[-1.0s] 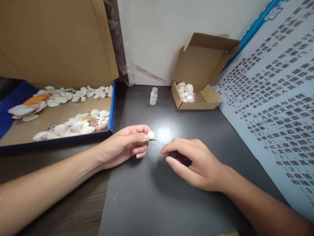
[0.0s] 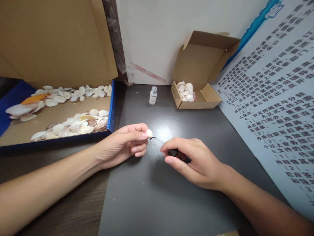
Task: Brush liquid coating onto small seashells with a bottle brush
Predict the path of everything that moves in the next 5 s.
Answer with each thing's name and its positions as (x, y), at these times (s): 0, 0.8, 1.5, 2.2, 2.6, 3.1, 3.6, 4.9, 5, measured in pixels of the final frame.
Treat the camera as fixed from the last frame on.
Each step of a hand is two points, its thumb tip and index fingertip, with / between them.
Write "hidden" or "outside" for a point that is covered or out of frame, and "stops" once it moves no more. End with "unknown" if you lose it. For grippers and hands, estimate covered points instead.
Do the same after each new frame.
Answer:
small white seashell: (149, 133) (149, 132) (150, 133) (150, 134) (151, 133) (150, 136) (147, 138) stops
black-capped bottle brush: (172, 152) (172, 151) (172, 153) (176, 148) (176, 142) (176, 149) (171, 153) stops
right hand: (166, 160)/(163, 157) (165, 159)/(163, 157) (166, 162)/(163, 160) (174, 154)/(168, 157) (174, 146)/(168, 149) (174, 152)/(169, 157) (170, 158)/(165, 161) (168, 160)/(165, 161) (166, 161)/(165, 161)

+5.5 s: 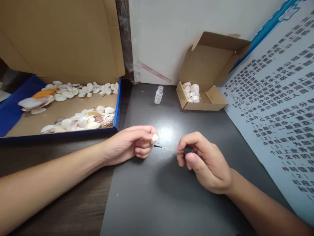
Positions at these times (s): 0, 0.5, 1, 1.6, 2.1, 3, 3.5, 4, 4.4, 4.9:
right hand: (183, 155)/(178, 152) (176, 156)/(179, 153) (175, 156)/(178, 155) (177, 150)/(181, 151) (178, 153)/(179, 152) (181, 149)/(181, 150) (178, 150)/(179, 150) (177, 154)/(178, 152) (180, 150)/(182, 151) (180, 153)/(181, 153)

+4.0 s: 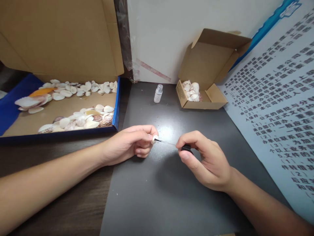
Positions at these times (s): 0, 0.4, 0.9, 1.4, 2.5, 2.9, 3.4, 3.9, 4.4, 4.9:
black-capped bottle brush: (183, 147) (184, 146) (184, 147) (184, 142) (181, 143) (183, 143) (185, 142) (184, 141) (182, 141) (182, 140)
left hand: (155, 139)/(152, 140) (156, 139)/(153, 141) (157, 140)/(153, 143) (156, 134)/(153, 139) (157, 132)/(154, 136) (156, 132)/(154, 136) (157, 133)/(155, 137) (157, 134)/(156, 137) stops
right hand: (177, 153)/(178, 152) (180, 149)/(181, 150) (180, 152)/(181, 152) (181, 147)/(181, 146) (177, 147)/(177, 147) (179, 148)/(180, 148) (182, 145)/(182, 147) (181, 146)/(182, 147) (178, 146)/(177, 142) (178, 146)/(176, 142)

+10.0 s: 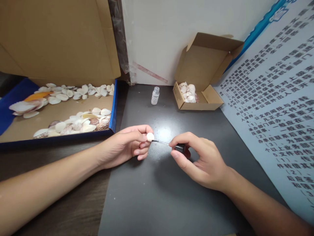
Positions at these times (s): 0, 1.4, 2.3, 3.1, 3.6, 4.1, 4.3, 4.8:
black-capped bottle brush: (177, 147) (176, 145) (178, 146) (179, 142) (178, 141) (180, 142) (182, 141) (181, 136)
left hand: (151, 138)/(149, 140) (152, 139)/(148, 141) (152, 141)/(151, 142) (153, 140)/(150, 141) (156, 140)/(154, 142) stops
right hand: (172, 152)/(171, 150) (172, 151)/(171, 148) (174, 153)/(172, 150) (175, 148)/(174, 145) (175, 146)/(174, 144) (177, 147)/(175, 146) (180, 144)/(177, 144) (180, 141)/(176, 140)

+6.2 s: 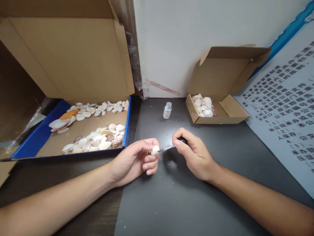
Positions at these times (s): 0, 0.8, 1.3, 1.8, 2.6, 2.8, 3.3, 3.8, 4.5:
small white seashell: (155, 151) (156, 152) (156, 152) (157, 149) (157, 147) stops

